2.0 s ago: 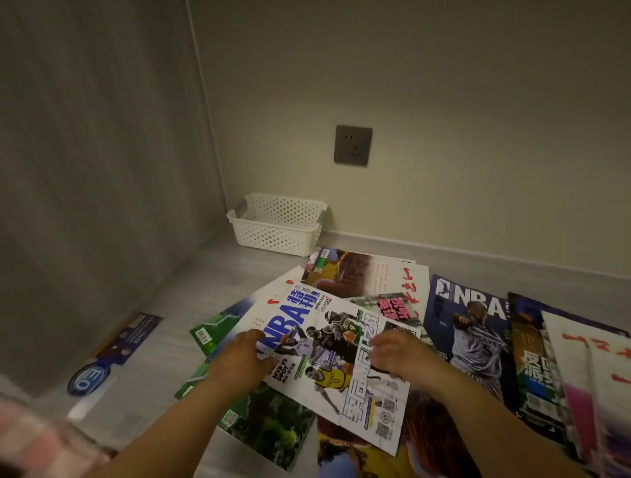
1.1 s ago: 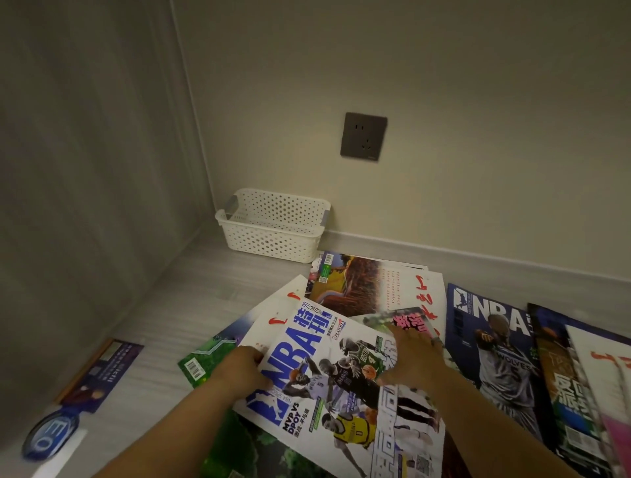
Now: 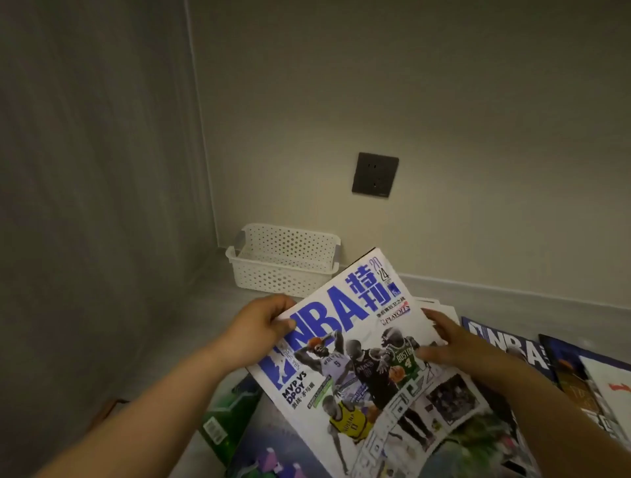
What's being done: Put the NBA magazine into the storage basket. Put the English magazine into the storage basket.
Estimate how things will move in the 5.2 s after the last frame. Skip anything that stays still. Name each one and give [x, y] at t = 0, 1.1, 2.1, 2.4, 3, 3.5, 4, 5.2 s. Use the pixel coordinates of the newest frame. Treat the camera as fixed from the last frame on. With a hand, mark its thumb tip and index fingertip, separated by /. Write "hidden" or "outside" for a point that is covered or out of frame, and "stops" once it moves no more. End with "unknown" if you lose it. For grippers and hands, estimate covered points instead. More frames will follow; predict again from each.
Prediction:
white NBA special issue magazine: [363, 373] [298, 167] [299, 212] [298, 208] stops
English magazine with woman on cover: [473, 448] hidden hidden hidden hidden [420, 426] [456, 433] [370, 240]
left hand: [293, 315]/[300, 318] [243, 177]/[243, 173] [250, 209]/[250, 206] [251, 208]/[254, 207] [255, 246]/[260, 237] [321, 464]/[317, 434] [384, 443]/[376, 437] [280, 273]/[250, 243]
right hand: [408, 352]/[404, 319] [328, 169]/[327, 163] [330, 220]/[338, 212] [332, 213]/[333, 210] [369, 243]/[363, 236] [434, 441]/[431, 393] outside/[457, 427] [386, 275]/[383, 259]

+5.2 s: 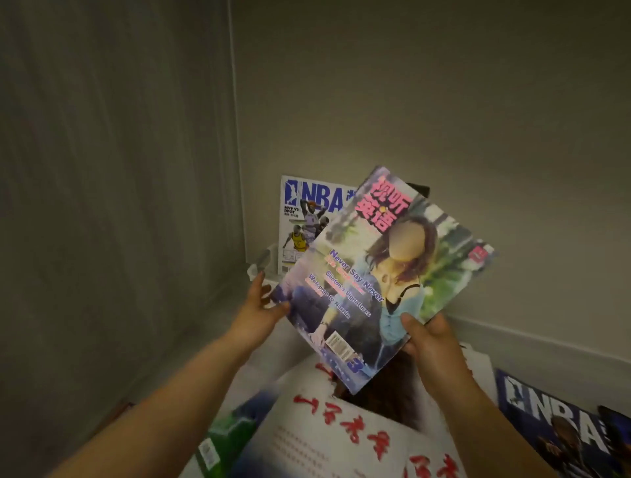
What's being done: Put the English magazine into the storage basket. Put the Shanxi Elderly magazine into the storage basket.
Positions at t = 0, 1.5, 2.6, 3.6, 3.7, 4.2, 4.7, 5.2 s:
English magazine with woman on cover: [380, 276] [318, 234] [312, 235] [312, 235] [312, 235] [312, 235] [312, 235] hidden
Shanxi Elderly magazine with green lake cover: [325, 453] hidden hidden outside outside outside [296, 316] [318, 213]
left hand: [287, 299]/[263, 266] [280, 232]/[281, 229] [261, 270]/[260, 260] [255, 415]/[261, 414] [254, 412]/[259, 421] [265, 406]/[286, 399] [236, 294]/[246, 269] [267, 207]/[267, 202]
right hand: [398, 314]/[395, 297] [347, 249]/[349, 251] [351, 277]/[351, 271] [367, 468]/[387, 427] [369, 470]/[387, 428] [362, 473]/[388, 432] [350, 384]/[339, 369] [354, 264]/[354, 265]

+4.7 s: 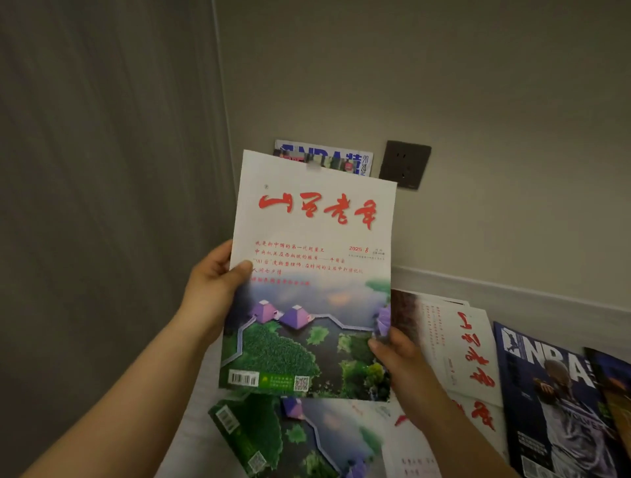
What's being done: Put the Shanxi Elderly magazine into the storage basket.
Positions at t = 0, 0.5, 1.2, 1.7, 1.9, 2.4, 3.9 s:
Shanxi Elderly magazine with green lake cover: [312, 281] [321, 178] [315, 205] stops
Shanxi Elderly magazine with green lake cover: [315, 439] [315, 439] [315, 439] [315, 439] [315, 439] [315, 439] [321, 416]
left hand: [247, 262]/[255, 235] [267, 172]/[265, 167] [273, 197]/[272, 194] [278, 192]/[274, 184] [285, 196]/[283, 188] [273, 204]/[261, 192] [285, 354]/[286, 355]
right hand: [366, 343]/[354, 330] [358, 229]/[360, 230] [347, 231]/[343, 227] [350, 222]/[361, 207] [343, 226]/[356, 203] [354, 228]/[372, 209] [374, 410]/[372, 438]

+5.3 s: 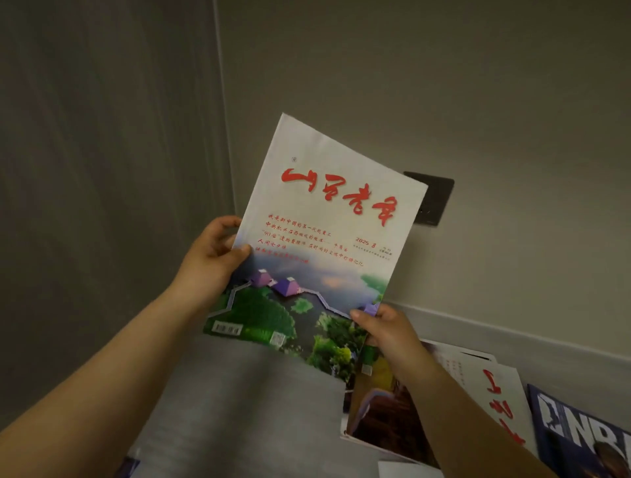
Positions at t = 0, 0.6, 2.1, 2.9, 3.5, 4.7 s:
Shanxi Elderly magazine with green lake cover: [317, 251] [321, 218] [327, 232] [327, 239] stops
Shanxi Elderly magazine with autumn forest cover: [429, 409] [429, 409] [429, 409] [429, 409] [437, 404] outside
left hand: [248, 238]/[250, 225] [269, 216]/[268, 207] [283, 230]/[271, 218] [381, 452]/[377, 405] [380, 423]/[378, 415] [358, 421]/[359, 423]
right hand: [348, 309]/[347, 310] [356, 258]/[357, 256] [356, 263]/[378, 245] outside/[479, 451] outside/[476, 456] outside

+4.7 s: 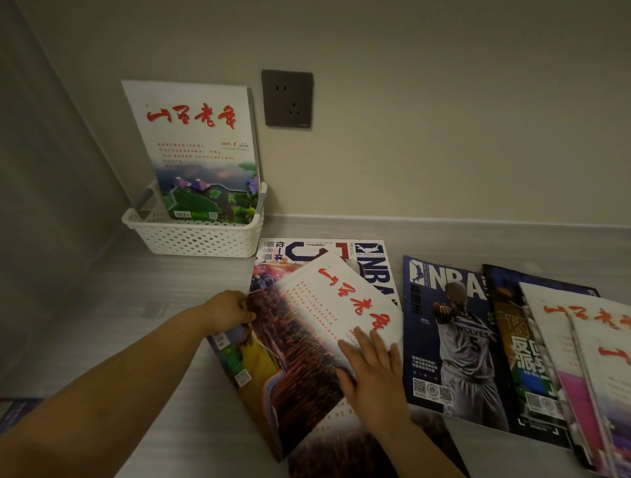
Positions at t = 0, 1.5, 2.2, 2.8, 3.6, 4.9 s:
Shanxi Elderly magazine with autumn forest cover: [306, 345] [208, 152] [212, 158] [201, 157] stops
Shanxi Elderly magazine with autumn forest cover: [355, 443] hidden hidden hidden [344, 455] [327, 463]
left hand: [253, 314]/[251, 315] [133, 173]/[139, 171] [160, 173]/[159, 154] [152, 209]/[145, 183] [294, 404]/[288, 367] [246, 430]/[255, 393]
right hand: [335, 364]/[334, 336] [237, 174]/[238, 171] [242, 179]/[250, 150] [278, 204]/[290, 177] [352, 415]/[364, 370] [369, 401]/[384, 356]

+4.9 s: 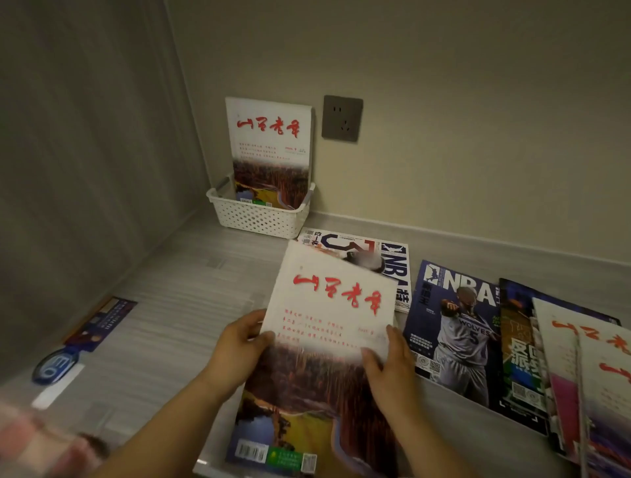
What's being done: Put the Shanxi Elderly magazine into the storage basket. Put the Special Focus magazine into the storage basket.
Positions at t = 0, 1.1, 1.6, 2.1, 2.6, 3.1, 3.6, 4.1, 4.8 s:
Shanxi Elderly magazine with autumn forest cover: [320, 360] [251, 131] [264, 135] [265, 158] stops
Special Focus magazine with sunset cover: hidden hidden hidden hidden hidden hidden [358, 379] [358, 379] [348, 395]
left hand: [269, 331]/[279, 311] [206, 168]/[210, 165] [229, 168]/[230, 169] [228, 173]/[232, 169] [236, 164]/[240, 155] [236, 168]/[234, 158] [230, 220]/[237, 219] [287, 353]/[287, 335] [312, 393]/[314, 362]
right hand: [363, 346]/[383, 319] [277, 126]/[280, 117] [287, 127]/[292, 121] [292, 145]/[296, 142] [297, 162]/[308, 149] [300, 164]/[318, 150] [348, 234]/[349, 228] [375, 343]/[383, 328] [379, 353]/[383, 327]

